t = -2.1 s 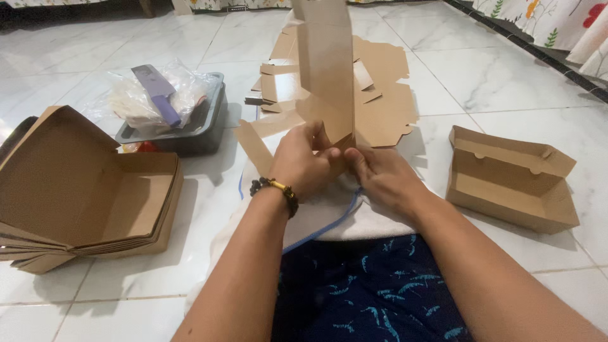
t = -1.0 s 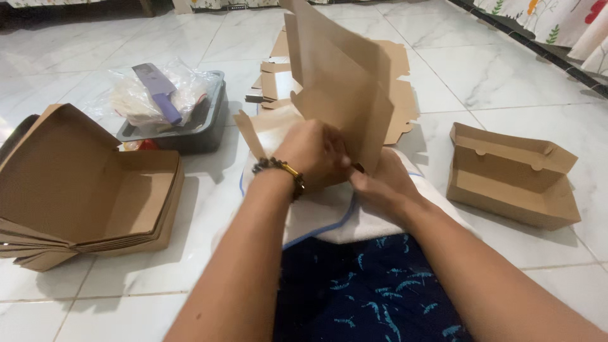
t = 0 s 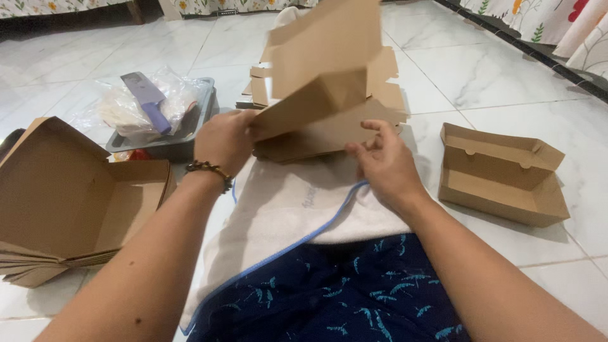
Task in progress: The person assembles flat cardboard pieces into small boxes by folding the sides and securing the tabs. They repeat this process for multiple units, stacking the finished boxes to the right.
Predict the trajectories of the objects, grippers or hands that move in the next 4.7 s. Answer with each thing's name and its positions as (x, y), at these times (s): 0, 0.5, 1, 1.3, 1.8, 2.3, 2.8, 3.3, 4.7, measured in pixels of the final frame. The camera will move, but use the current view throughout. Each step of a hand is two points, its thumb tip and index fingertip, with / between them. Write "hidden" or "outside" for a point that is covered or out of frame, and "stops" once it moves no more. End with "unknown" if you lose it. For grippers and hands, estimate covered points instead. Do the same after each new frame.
brown cardboard clamshell box: (318, 90) (310, 120) (294, 124) (303, 109) (307, 108) (303, 113) (300, 115) (300, 117) (293, 131)
left hand: (256, 126)/(256, 128) (317, 55)/(332, 77) (324, 110)/(321, 97) (319, 93)/(313, 83) (323, 110)/(311, 91) (313, 136)/(309, 113) (316, 154)/(307, 144) (319, 153)/(309, 145) (323, 129)/(312, 124)
right hand: (347, 145)/(362, 125) (326, 149)/(338, 140) (323, 156)/(340, 122) (308, 137)/(340, 123) (324, 141)/(341, 117) (326, 148)/(332, 148) (327, 150)/(339, 154) (335, 146)/(338, 145) (350, 133)/(341, 160)

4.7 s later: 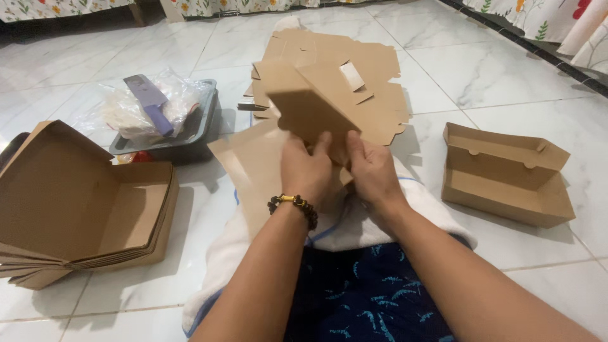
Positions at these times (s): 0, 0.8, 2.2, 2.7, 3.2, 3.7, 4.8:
brown cardboard clamshell box: (295, 133) (273, 115) (269, 142) (271, 141) (271, 140) (266, 122) (284, 111)
left hand: (325, 131)/(314, 126) (304, 176)/(318, 171) (318, 153)/(312, 143) (322, 149)/(317, 151) (310, 150)/(318, 132) (316, 162)/(328, 151) (253, 143)/(264, 129)
right hand: (353, 135)/(343, 162) (344, 154)/(331, 157) (331, 141)/(355, 124) (331, 143)/(353, 126) (340, 145)/(353, 126) (335, 170)/(345, 151) (335, 158)/(341, 168)

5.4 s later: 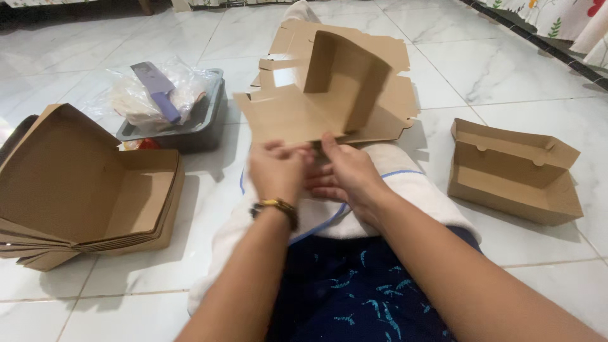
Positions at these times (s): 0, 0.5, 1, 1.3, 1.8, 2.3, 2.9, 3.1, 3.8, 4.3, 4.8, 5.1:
brown cardboard clamshell box: (321, 100) (324, 107) (324, 100) (316, 91) (305, 80) (301, 81) (312, 83) (314, 83) (302, 88) (301, 91) (288, 111) (291, 112)
left hand: (300, 147)/(282, 140) (276, 174)/(283, 156) (335, 158)/(325, 154) (343, 155)/(334, 156) (344, 155)/(338, 158) (337, 156)/(333, 155) (332, 155)/(333, 148) (337, 161)/(335, 154) (342, 149)/(336, 148) (341, 150)/(340, 154) (351, 146)/(348, 144) (352, 141)/(354, 142)
right hand: (330, 141)/(317, 159) (338, 145)/(324, 156) (355, 148)/(348, 147) (363, 140)/(360, 142) (349, 151)/(349, 154) (344, 157)/(340, 154) (343, 161)/(343, 160) (346, 163)/(346, 164) (350, 144)/(349, 150) (343, 145)/(328, 160) (362, 137)/(344, 149) (369, 133)/(345, 149)

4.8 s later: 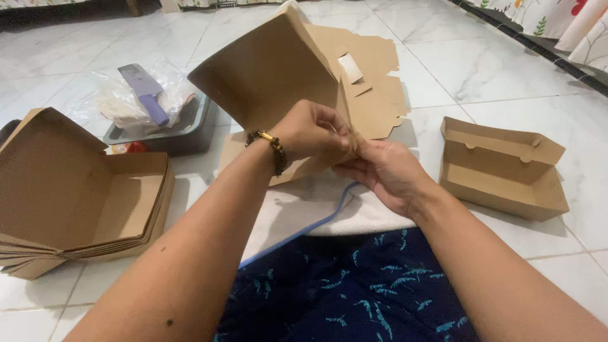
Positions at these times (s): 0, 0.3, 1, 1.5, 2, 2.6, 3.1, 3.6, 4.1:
brown cardboard clamshell box: (280, 109) (283, 110) (289, 103) (328, 99) (325, 106) (305, 93) (297, 95) (286, 104) (291, 114)
left hand: (343, 144)/(341, 142) (344, 139)/(347, 140) (353, 131)/(331, 142) (360, 152)/(354, 148) (257, 148)/(263, 147) (350, 110)/(343, 115) (358, 101)/(358, 101) (361, 93)/(345, 94) (349, 112)/(345, 108)
right hand: (355, 135)/(337, 147) (361, 131)/(337, 147) (350, 132)/(332, 153) (355, 126)/(334, 146) (372, 117)/(353, 131) (316, 181)/(312, 149) (353, 146)/(344, 156) (345, 141)/(343, 142) (362, 130)/(357, 132)

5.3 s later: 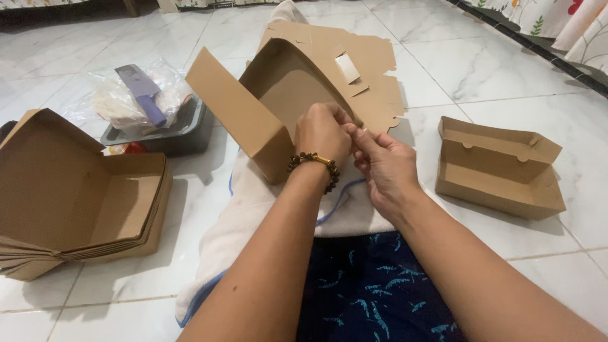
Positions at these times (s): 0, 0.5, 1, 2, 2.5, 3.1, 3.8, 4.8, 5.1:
brown cardboard clamshell box: (275, 114) (253, 99) (270, 95) (304, 111) (306, 114) (307, 119) (305, 119) (324, 121) (325, 126)
left hand: (349, 127)/(347, 128) (353, 121)/(352, 124) (352, 121)/(353, 127) (370, 148)/(362, 156) (359, 156)/(358, 160) (364, 151)/(347, 161) (347, 167)/(344, 158) (287, 173)/(289, 170) (289, 174)/(293, 171)
right hand: (359, 131)/(354, 133) (365, 128)/(361, 121) (363, 129)/(361, 128) (372, 165)/(370, 168) (368, 166)/(371, 169) (369, 165)/(375, 160) (365, 160)/(376, 174) (364, 161)/(364, 166) (358, 168)/(360, 176)

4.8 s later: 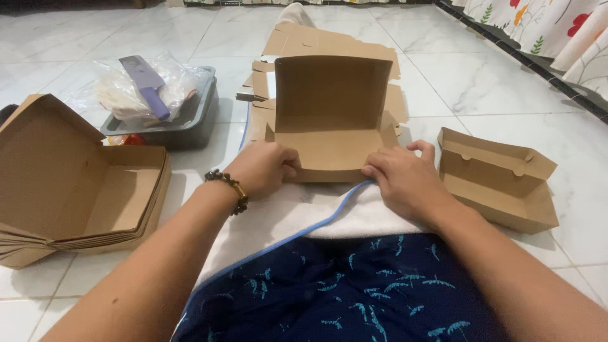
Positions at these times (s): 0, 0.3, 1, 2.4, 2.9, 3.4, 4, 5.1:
brown cardboard clamshell box: (331, 125) (331, 131) (332, 119) (288, 128) (299, 134) (298, 145) (310, 143) (314, 158)
left hand: (291, 174)/(293, 171) (292, 176)/(297, 173) (270, 140)/(272, 141) (219, 124)/(232, 127) (209, 110)/(245, 118) (200, 115)/(239, 108) (249, 120)/(289, 123) (274, 126)/(274, 135)
right hand: (367, 167)/(367, 172) (361, 174)/(362, 181) (390, 141)/(383, 147) (342, 107)/(369, 91) (367, 96)/(348, 107) (384, 106)/(354, 122) (339, 153)/(329, 102) (324, 113)/(325, 120)

